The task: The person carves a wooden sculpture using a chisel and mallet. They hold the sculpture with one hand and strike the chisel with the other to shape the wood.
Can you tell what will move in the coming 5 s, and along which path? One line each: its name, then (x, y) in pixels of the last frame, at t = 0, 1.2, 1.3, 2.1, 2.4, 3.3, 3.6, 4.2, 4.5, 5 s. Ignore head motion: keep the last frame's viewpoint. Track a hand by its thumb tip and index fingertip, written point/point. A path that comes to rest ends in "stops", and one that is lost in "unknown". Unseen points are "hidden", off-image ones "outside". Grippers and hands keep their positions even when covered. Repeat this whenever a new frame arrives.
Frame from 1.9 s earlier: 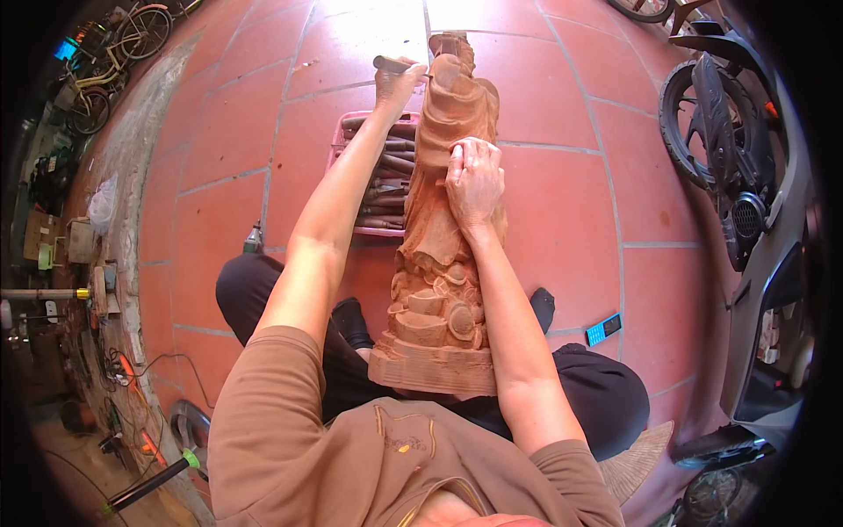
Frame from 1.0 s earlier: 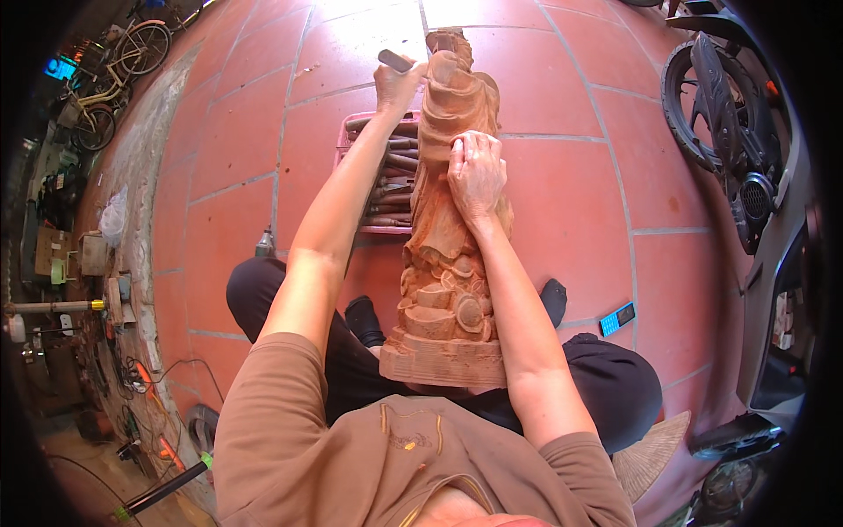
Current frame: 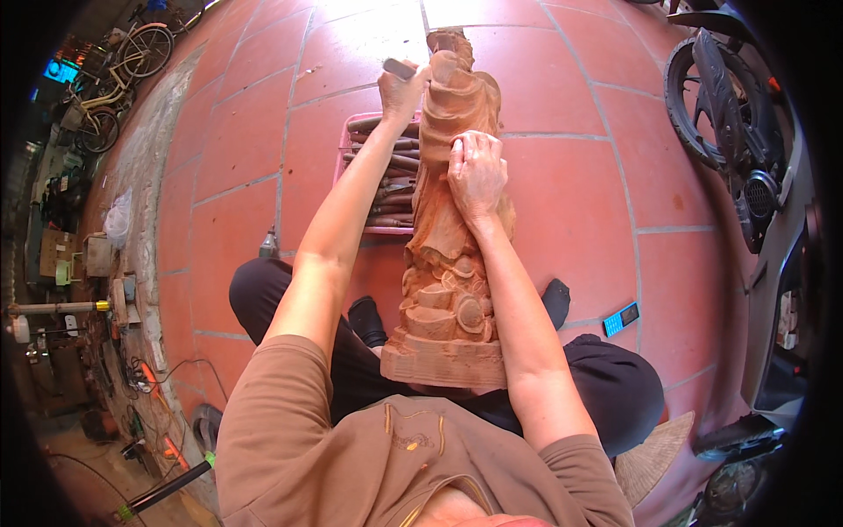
wooden-handled chisel: (404, 71) (417, 58) (412, 58) (406, 54) (410, 64) (385, 97) (397, 112) (393, 111) (384, 112) (402, 114)
left hand: (427, 68)/(423, 71) (445, 63)/(437, 67) (437, 63)/(428, 67) (433, 56)/(425, 66) (440, 64)/(436, 72) (404, 80)/(405, 84) (413, 93)/(417, 98) (411, 91)/(409, 93) (406, 91)/(404, 92) (420, 94)/(423, 97)

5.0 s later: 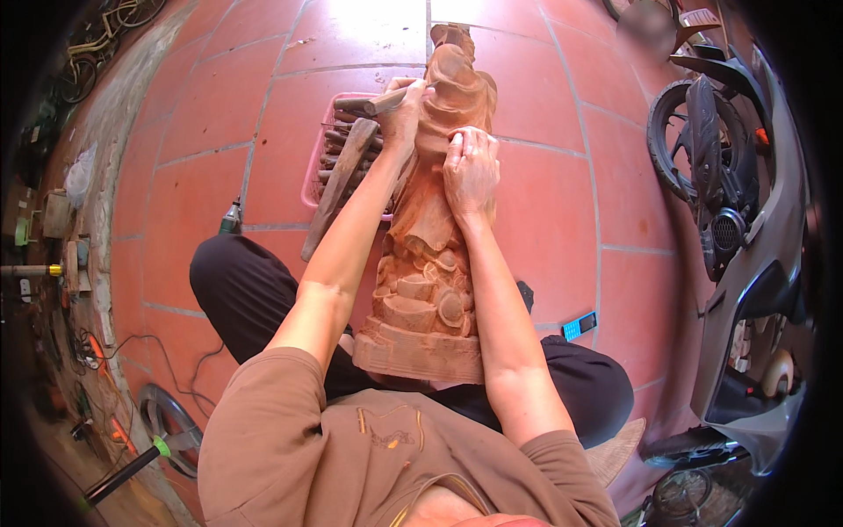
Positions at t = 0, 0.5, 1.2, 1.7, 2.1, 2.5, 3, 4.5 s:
wooden-handled chisel: (396, 99) (404, 107) (399, 98) (412, 98) (418, 80) (421, 85) (424, 90) (393, 102)
left hand: (420, 82)/(422, 85) (427, 99)/(430, 97) (429, 97)/(433, 97) (440, 99)/(439, 97) (445, 88)/(444, 88) (446, 92)/(446, 91) (448, 97)/(444, 98) (428, 101)/(423, 96)

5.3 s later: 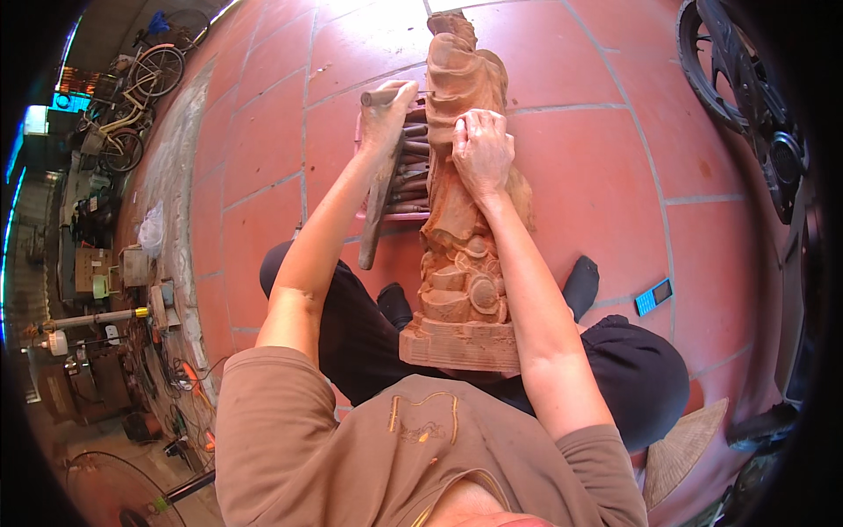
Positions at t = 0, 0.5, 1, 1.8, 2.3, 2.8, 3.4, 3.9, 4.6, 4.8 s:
wooden-handled chisel: (387, 97) (383, 98) (388, 99) (411, 86) (416, 82) (410, 77) (422, 74) (437, 97) (434, 82) (432, 99)
left hand: (413, 86)/(416, 88) (407, 79)/(411, 86) (414, 77)/(414, 91) (438, 72)/(428, 92) (454, 68)/(445, 91) (445, 61)/(443, 82) (455, 67)/(445, 76) (465, 89)/(456, 86) (459, 87)/(455, 83) (459, 97)/(454, 91)

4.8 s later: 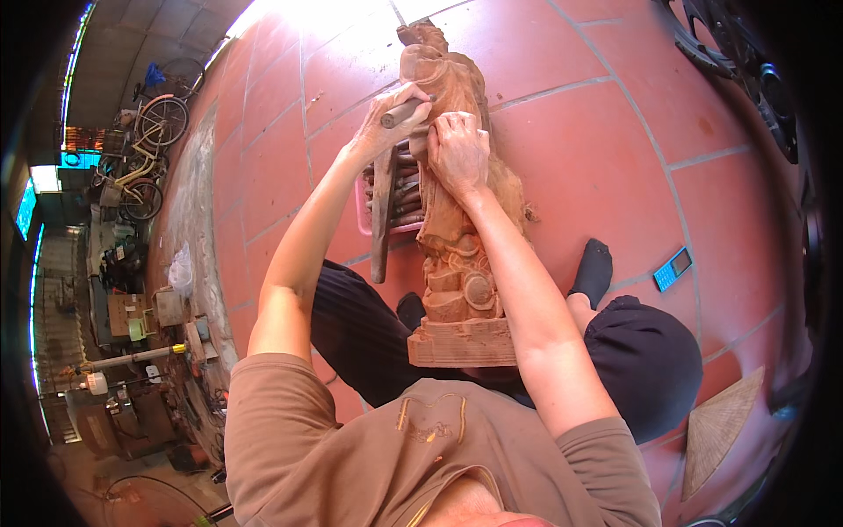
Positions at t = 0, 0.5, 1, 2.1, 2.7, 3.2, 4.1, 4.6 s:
wooden-handled chisel: (404, 112) (398, 102) (392, 82) (348, 117) (346, 100) (343, 105) (339, 106) hidden
carved wooden statue: (460, 194) (463, 193) (465, 193) (480, 196) stops
left hand: (429, 104)/(424, 99) (422, 100)/(419, 98) (417, 87)/(413, 90) (374, 109)/(375, 114) (374, 101)/(374, 102) (376, 100)/(379, 101) (377, 102)/(375, 101) (356, 102)/(360, 107)
right hand: (432, 129)/(437, 127) (434, 128)/(439, 125) (434, 129)/(438, 127) (478, 101)/(477, 99) outside outside unknown

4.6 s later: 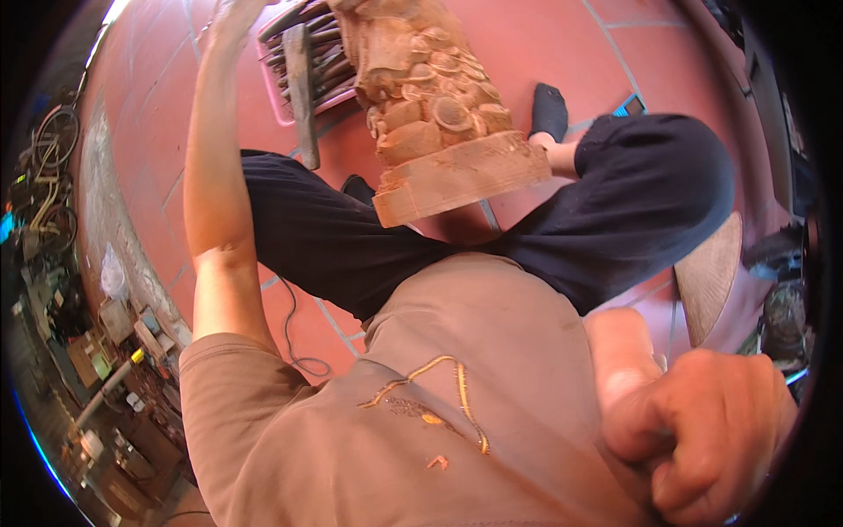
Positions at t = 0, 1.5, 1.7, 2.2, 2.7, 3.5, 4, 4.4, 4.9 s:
wooden-handled chisel: hidden hidden hidden hidden hidden hidden hidden outside (290, 9)

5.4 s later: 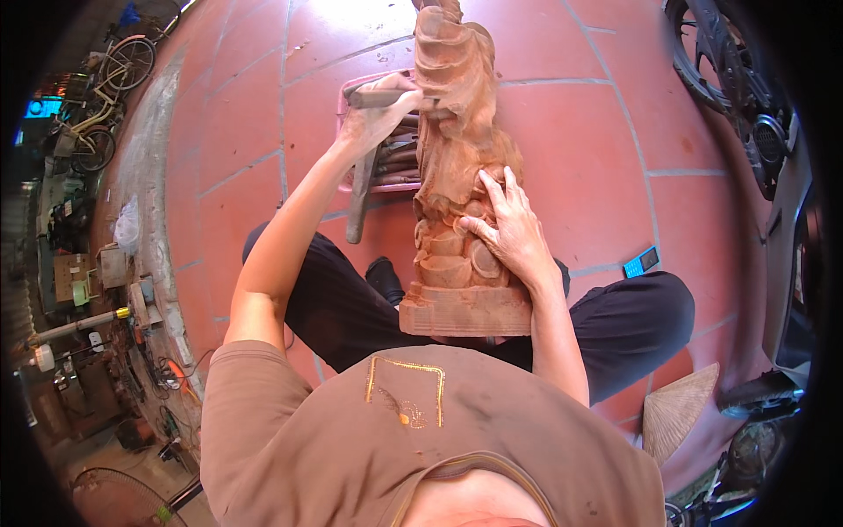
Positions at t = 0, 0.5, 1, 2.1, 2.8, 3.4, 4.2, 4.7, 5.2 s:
wooden-handled chisel: (386, 99) (402, 74) (446, 58) (440, 46) (436, 42) (434, 40) (414, 44) (387, 54) (378, 82)
left hand: (415, 94)/(417, 95) (430, 85)/(419, 88) (471, 61)/(464, 53) (466, 53)/(457, 52) (462, 60)/(457, 65) (466, 55)/(461, 60) (451, 66)/(444, 70) (429, 72)/(424, 75) (416, 79)/(414, 87)

